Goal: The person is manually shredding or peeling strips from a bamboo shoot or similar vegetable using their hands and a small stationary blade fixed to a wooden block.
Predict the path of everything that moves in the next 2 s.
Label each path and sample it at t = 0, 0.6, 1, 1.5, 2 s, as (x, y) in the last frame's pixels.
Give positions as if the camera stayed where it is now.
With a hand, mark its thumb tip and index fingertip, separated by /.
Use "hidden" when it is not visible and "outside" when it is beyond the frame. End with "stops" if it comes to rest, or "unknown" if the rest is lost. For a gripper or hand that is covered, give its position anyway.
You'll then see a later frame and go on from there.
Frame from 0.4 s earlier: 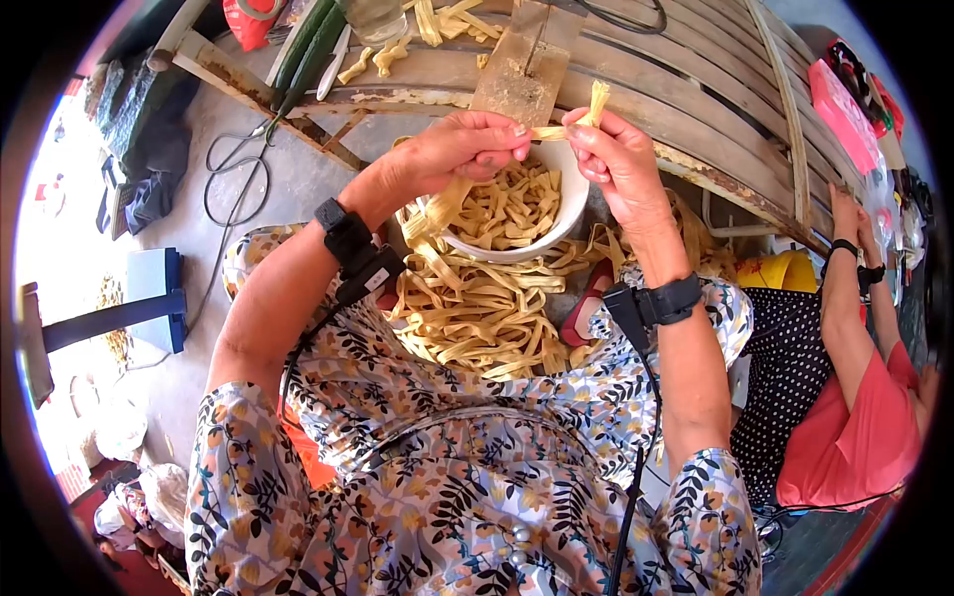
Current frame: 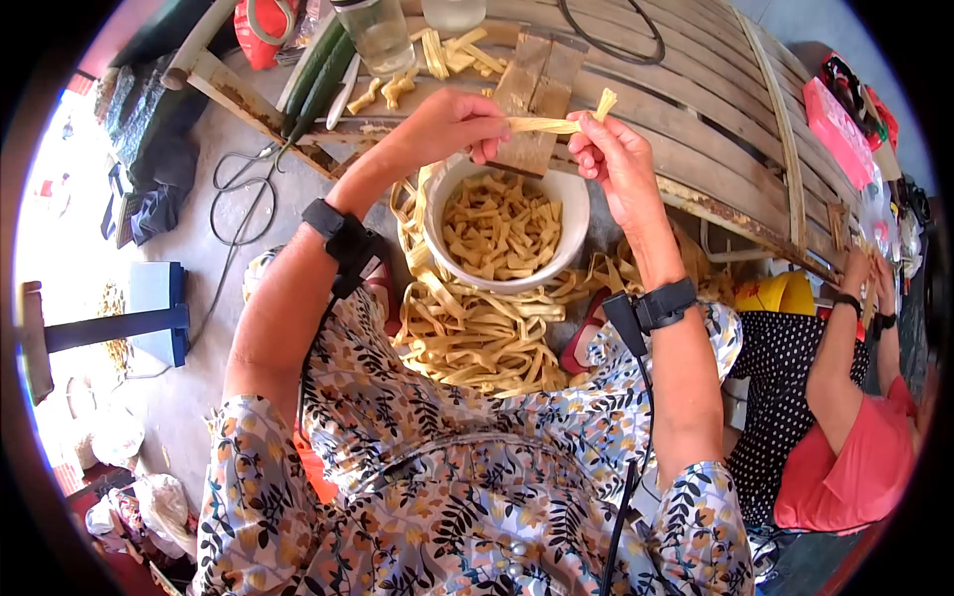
long pale yellow strip: (514, 125) (517, 61) (501, 70) (553, 174) (510, 165)
short knotted yellow strip piece: (602, 107) (597, 64) (590, 89) hidden hidden
left hand: (507, 124)/(504, 142) (507, 60)/(502, 70) (487, 74)/(491, 84) (529, 182)/(543, 168) (520, 160)/(528, 173)
right hand: (590, 118)/(572, 121) (582, 66)/(572, 72) (572, 95)/(568, 101) (562, 156)/(559, 164) (563, 192)/(517, 179)

